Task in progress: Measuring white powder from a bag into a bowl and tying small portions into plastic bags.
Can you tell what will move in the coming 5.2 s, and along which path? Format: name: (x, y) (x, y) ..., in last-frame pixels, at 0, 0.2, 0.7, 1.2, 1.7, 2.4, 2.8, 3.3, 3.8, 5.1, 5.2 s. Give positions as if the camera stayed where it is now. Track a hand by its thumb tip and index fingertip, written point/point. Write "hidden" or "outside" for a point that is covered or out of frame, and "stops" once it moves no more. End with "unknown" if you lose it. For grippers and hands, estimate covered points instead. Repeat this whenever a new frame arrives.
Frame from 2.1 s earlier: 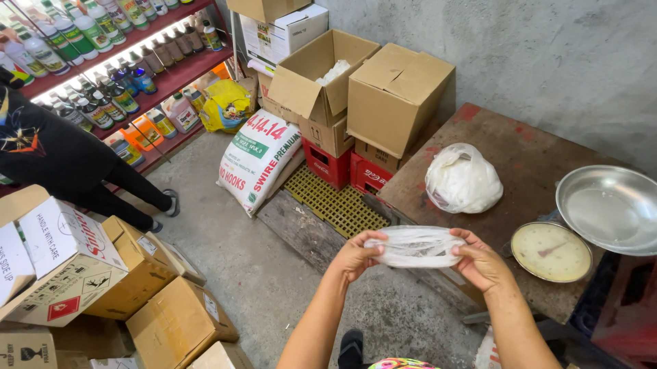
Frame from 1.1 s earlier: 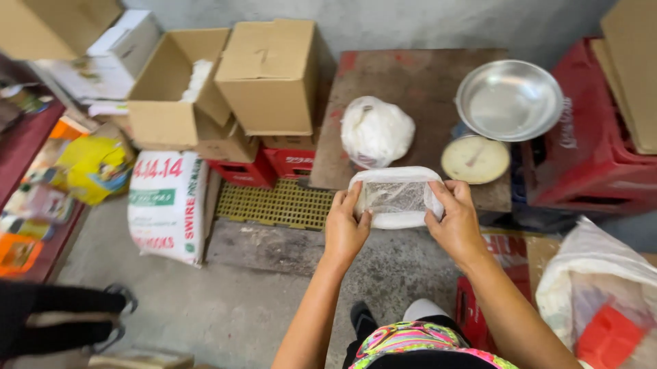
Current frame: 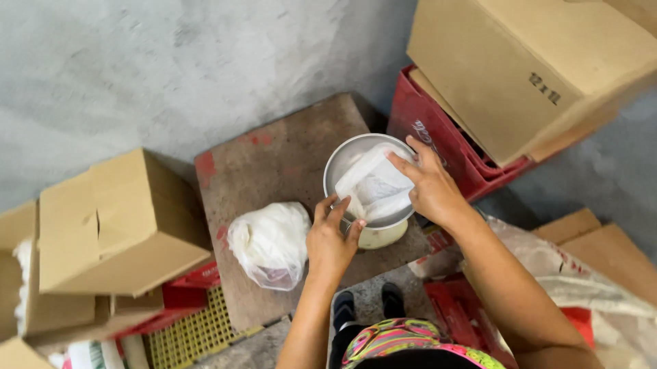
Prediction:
small thin white plastic bag: (375, 184) (373, 182) (393, 156) stops
red plastic scoop: (577, 324) (577, 324) (577, 324) (589, 288) (652, 330) (602, 310) (575, 304) (577, 323) (598, 321) (627, 350) (620, 339)
white woven sack with red lettering: (575, 297) (575, 297) (575, 297) (617, 288) outside outside (655, 315) (639, 320) outside outside outside
left hand: (363, 224)/(346, 199) (357, 214)/(345, 185) (485, 250)/(493, 216) (554, 281)/(538, 235) (634, 270)/(620, 246) (594, 290)/(582, 257) (587, 290)/(584, 255) (581, 292)/(582, 266) (592, 306)/(591, 283) (632, 285)/(629, 266) (629, 285)/(626, 267)
right hand: (419, 191)/(389, 156) (405, 191)/(391, 156) (540, 290)/(557, 271) (605, 319)/(637, 301) outside (649, 328)/outside (630, 333)/(636, 314) (616, 348)/(630, 337) (643, 334)/outside outside outside

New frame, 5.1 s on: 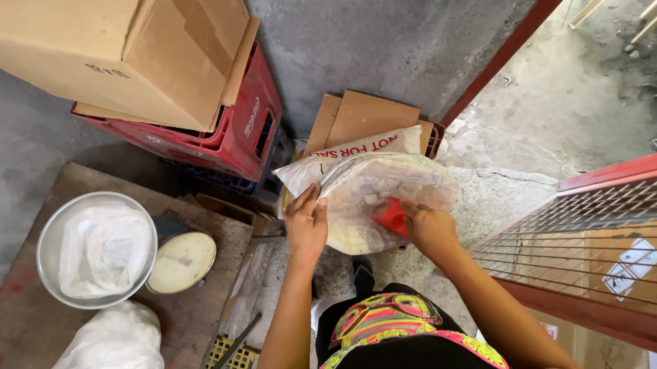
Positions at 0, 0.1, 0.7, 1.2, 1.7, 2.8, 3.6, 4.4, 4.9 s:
red plastic scoop: (392, 216) (386, 212) (368, 208) (374, 248) (180, 280) (265, 258) (364, 229) (364, 202) (352, 212)
white woven sack with red lettering: (370, 192) (370, 192) (365, 195) (352, 216) (285, 306) (285, 306) (353, 194) (351, 202) (351, 202)
left hand: (324, 200)/(319, 186) (324, 201)/(319, 187) (323, 203)/(315, 188) (301, 219)/(291, 203) (85, 308)/(59, 297) (120, 305)/(104, 291) (323, 231)/(327, 232) (322, 244)/(327, 243) (331, 252)/(331, 266)
right hand: (408, 219)/(405, 205) (400, 217)/(398, 202) (381, 213)/(380, 196) (406, 254)/(399, 231) (216, 275)/(199, 248) (287, 252)/(284, 229) (376, 225)/(372, 209) (379, 207)/(378, 201) (364, 211)/(362, 196)

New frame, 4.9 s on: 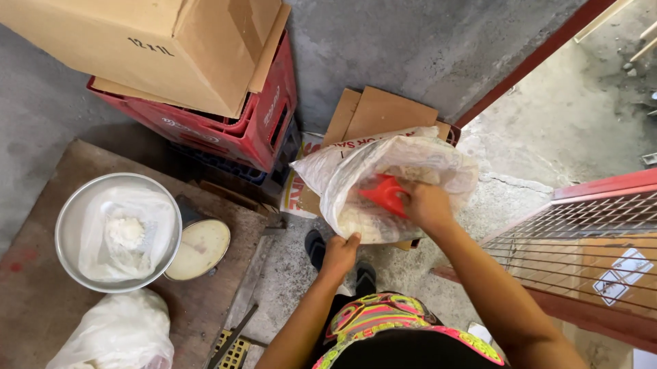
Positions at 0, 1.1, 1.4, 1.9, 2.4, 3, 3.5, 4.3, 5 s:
red plastic scoop: (387, 195) (394, 210) (381, 205) (375, 204) (390, 216) (375, 206) (399, 219) (260, 280) (124, 285)
white woven sack with red lettering: (387, 184) (388, 191) (382, 188) (385, 190) (382, 193) (381, 192) (388, 184) (371, 260) (371, 260)
left hand: (359, 235)/(357, 249) (357, 240)/(366, 251) (356, 241)/(367, 256) (356, 241)/(366, 256) (355, 244)/(365, 257) (352, 245)/(362, 260) (356, 241)/(361, 246) (151, 307)/(139, 298) (98, 306)/(84, 296)
right hand: (399, 195)/(398, 180) (408, 212)/(405, 194) (394, 207)/(391, 189) (388, 208)/(385, 191) (401, 221)/(397, 203) (387, 210)/(387, 191) (418, 230)/(419, 208) (298, 283)/(284, 259) (150, 297)/(118, 289)

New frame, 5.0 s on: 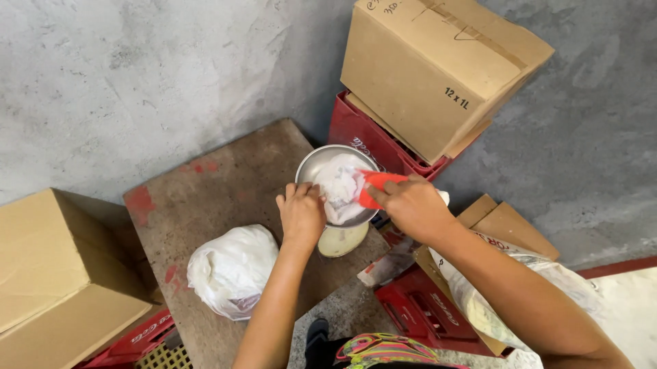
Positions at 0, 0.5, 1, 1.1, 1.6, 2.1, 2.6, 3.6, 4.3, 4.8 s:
red plastic scoop: (380, 189) (419, 206) (567, 295) (587, 308) (580, 290) (566, 267) (574, 257) (568, 263) (560, 268) (560, 260)
white woven sack with red lettering: (518, 287) (518, 287) (518, 287) (518, 287) (552, 245) (581, 239) (586, 243) (579, 243) (569, 239) (569, 244)
left hand: (322, 200)/(317, 189) (350, 205)/(345, 189) (469, 251)/(470, 238) (487, 251)/(488, 238) (503, 252)/(484, 230) (541, 229)/(525, 234) (535, 234)/(521, 237) (526, 243)/(513, 244) (520, 245)/(509, 247) (519, 247)/(508, 248)
right hand: (391, 206)/(373, 189) (443, 218)/(451, 196) (595, 317)/(612, 304) (617, 330)/(634, 317) (601, 305)/(602, 284) (583, 269)/(582, 259) (588, 268)/(579, 253) (579, 270)/(579, 258) (575, 279)/(571, 262) (571, 271)/(570, 257)

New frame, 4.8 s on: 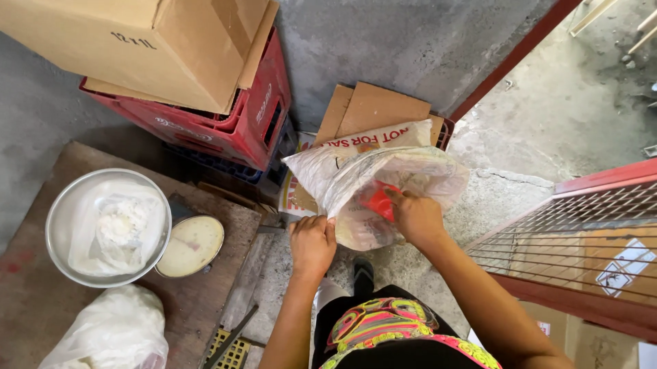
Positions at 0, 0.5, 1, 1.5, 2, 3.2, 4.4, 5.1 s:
red plastic scoop: (382, 201) (388, 214) (365, 200) (376, 209) (375, 222) (188, 213) (383, 201) (383, 201)
white woven sack with red lettering: (378, 186) (377, 183) (380, 181) (376, 182) (374, 210) (374, 210) (374, 180) (361, 181)
left hand: (333, 221)/(327, 226) (331, 219)/(325, 224) (336, 220)/(329, 225) (325, 223)/(317, 229) (287, 245)/(282, 247) (55, 296)/(39, 286) (327, 217)/(310, 206) (314, 216)/(303, 213)
right hand: (393, 207)/(389, 193) (404, 213)/(396, 197) (369, 220)/(372, 188) (398, 222)/(396, 200) (396, 244)/(397, 216) (143, 257)/(136, 239) (458, 146)/(455, 142) (393, 127)/(401, 129)

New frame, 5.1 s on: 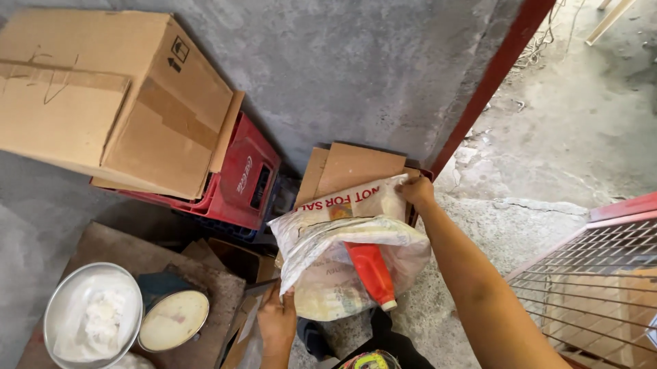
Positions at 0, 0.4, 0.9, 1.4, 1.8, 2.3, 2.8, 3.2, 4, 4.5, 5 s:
red plastic scoop: (371, 272) (371, 272) (371, 272) (371, 272) (352, 292) (396, 287) (365, 283) (397, 313) (357, 307) (364, 306) (366, 312)
white woven sack with red lettering: (349, 249) (335, 256) (335, 250) (329, 266) (331, 287) (352, 303) (331, 305) (336, 309) (339, 300) (341, 302) (342, 305)
left hand: (289, 289)/(281, 281) (282, 283)/(281, 276) (276, 285)/(279, 279) (295, 302)/(288, 286) (314, 298)/(293, 264) (319, 280)/(314, 264) (304, 294)/(292, 274) (308, 350)/(268, 310) (302, 350)/(302, 354) (302, 353)/(301, 353) (301, 357)/(299, 357)
right hand: (394, 188)/(404, 188) (366, 206)/(366, 203) (377, 182)/(376, 183) (408, 249)/(407, 249) (353, 315)/(358, 291) (395, 309)/(410, 307) (370, 305)/(380, 302) (397, 331)/(407, 330) (360, 328)/(365, 317) (366, 329)/(373, 318) (367, 334)/(373, 324)

